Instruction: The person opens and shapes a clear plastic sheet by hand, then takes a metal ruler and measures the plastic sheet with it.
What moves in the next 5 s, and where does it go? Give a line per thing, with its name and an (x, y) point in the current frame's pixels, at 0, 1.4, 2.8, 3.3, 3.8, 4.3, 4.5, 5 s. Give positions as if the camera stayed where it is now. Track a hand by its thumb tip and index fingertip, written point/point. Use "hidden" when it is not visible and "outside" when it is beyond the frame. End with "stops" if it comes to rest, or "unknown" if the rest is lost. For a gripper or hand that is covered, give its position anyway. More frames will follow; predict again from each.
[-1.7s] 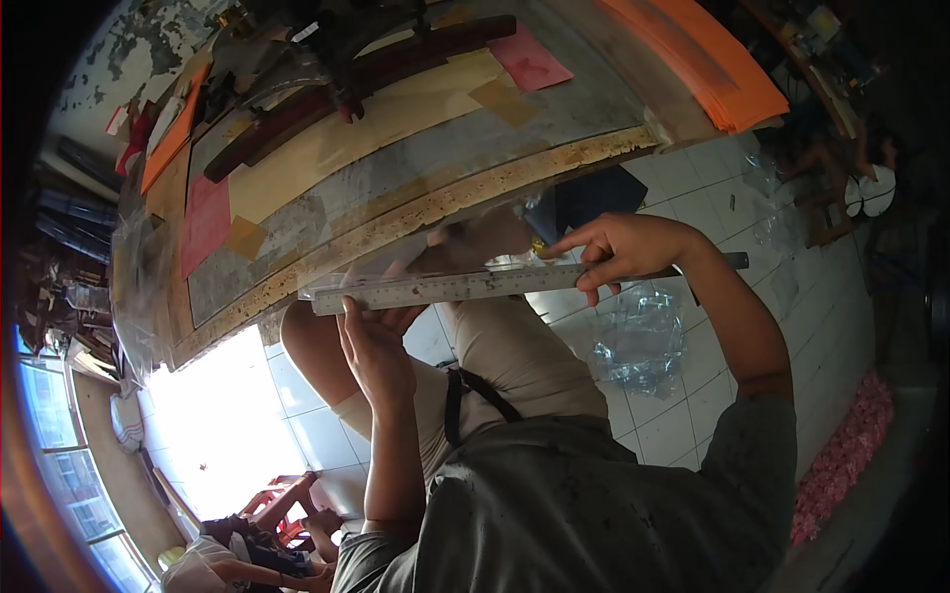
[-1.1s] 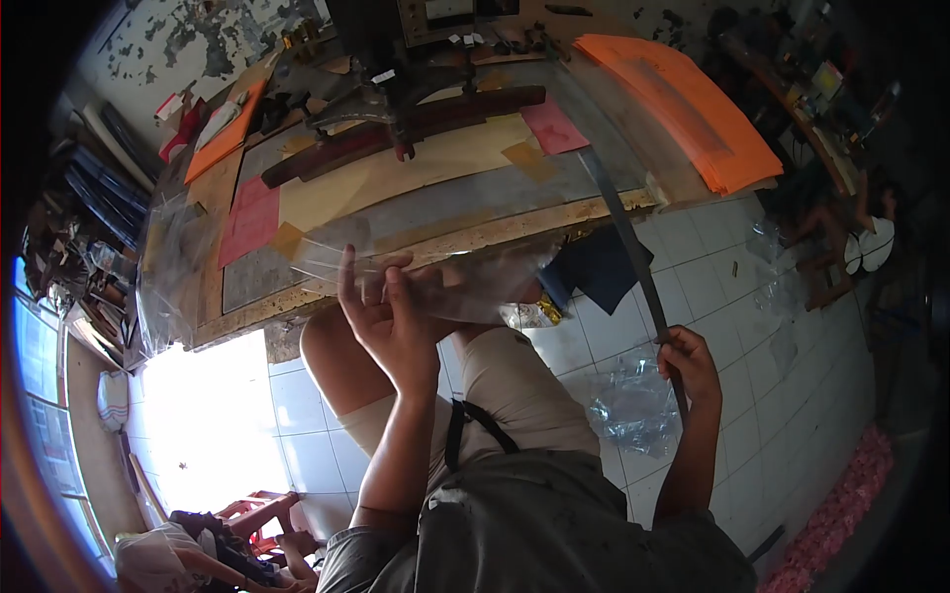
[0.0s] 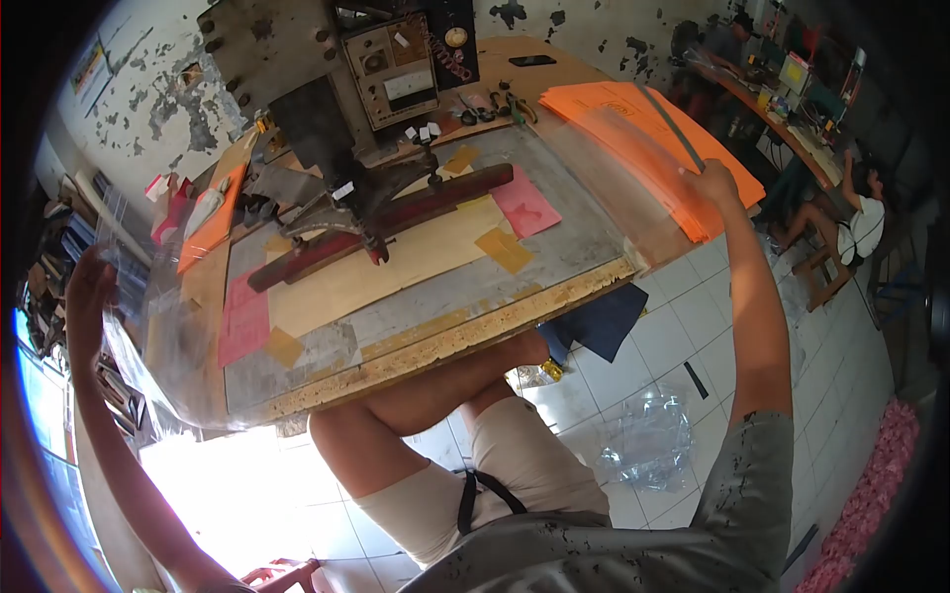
metal ruler: (683, 144) (685, 97) (786, 192) (512, 182) (508, 170) (547, 331) (537, 327) (483, 331)
clear plastic sheet: (145, 319) (174, 359) hidden hidden hidden hidden hidden hidden
clear plastic sheet: (623, 166) (646, 162) (689, 332) (479, 329) (475, 331) (447, 356) (441, 359) (429, 374)
left hand: (109, 268)/(107, 245) (243, 352)/(228, 318) (625, 301)/(651, 287) (408, 365)/(362, 324) (498, 302)/(491, 275) (376, 371)/(350, 350) (366, 386)/(377, 374) (375, 407)/(389, 393)
right hand: (681, 170)/(699, 172) (707, 142)/(713, 140) (778, 226)/(763, 214) (575, 252)/(577, 251) (572, 260)/(578, 250) (579, 347)/(585, 319) (565, 337)/(567, 307) (534, 322)/(535, 288)

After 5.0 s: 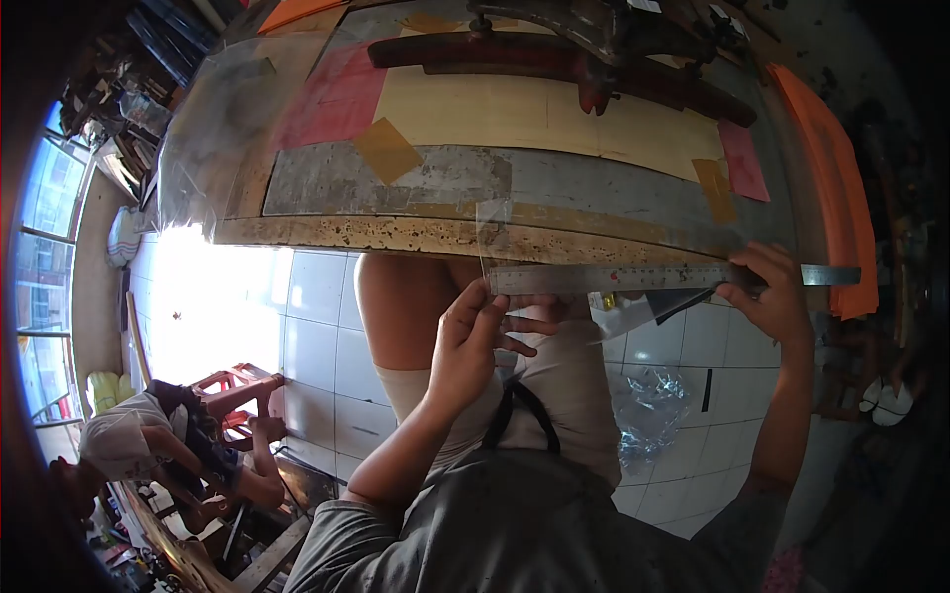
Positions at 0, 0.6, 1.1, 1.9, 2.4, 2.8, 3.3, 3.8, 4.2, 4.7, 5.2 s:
metal ruler: (683, 276) (673, 277) (671, 279) (673, 280) (676, 278) (676, 280) (663, 274) (681, 296) (680, 309) (665, 305) (665, 284)
clear plastic sheet: (586, 282) (590, 280) (589, 270) (594, 269) (592, 264) (591, 270) (572, 288) (582, 312) (589, 332) (567, 323) (572, 312)
left hand: (499, 293)/(520, 278) (481, 282)/(499, 280) (442, 274)/(452, 259) (440, 268)/(442, 255) (440, 272)/(444, 257) (445, 275)/(460, 262) (454, 291)/(464, 270) (480, 334)/(487, 326) (371, 317)/(457, 293) (446, 315)/(452, 255) (460, 324)/(427, 256)
right hand: (719, 294)/(738, 261) (711, 297)/(731, 262) (713, 298)/(724, 278) (715, 299)/(725, 280) (715, 298)/(726, 280) (716, 299)/(726, 281) (723, 314)/(732, 284) (732, 381)/(751, 353) (718, 372)/(726, 346) (713, 382)/(728, 355) (710, 364)/(725, 336)

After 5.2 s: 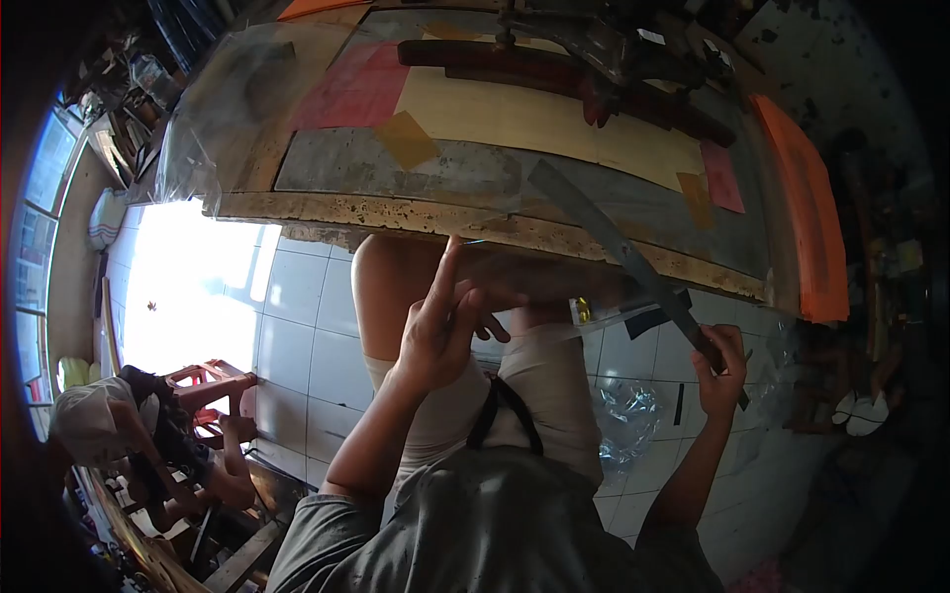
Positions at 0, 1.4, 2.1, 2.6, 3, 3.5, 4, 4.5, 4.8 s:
metal ruler: (650, 282) (858, 315) (794, 248) (654, 295) (637, 288) (628, 291) (632, 292) (631, 301) (634, 306)
clear plastic sheet: (572, 296) (621, 235) (612, 288) (578, 284) (561, 285) (552, 290) (575, 290) stops
left hand: (475, 297)/(450, 231) (485, 255)/(446, 163) (484, 265)/(468, 236) (455, 277)/(473, 253) (471, 274)/(482, 257) (471, 275)/(479, 255) (450, 269)/(457, 250) (456, 269)/(469, 252) (448, 267)/(459, 248)
right hand: (692, 353)/(705, 328) (738, 299)/(761, 264) (772, 339)/(755, 304) (696, 320)/(705, 295) (688, 310)/(699, 283) (686, 314)/(701, 290) (691, 321)/(714, 301) (700, 352)/(683, 321) (686, 309)/(650, 294)

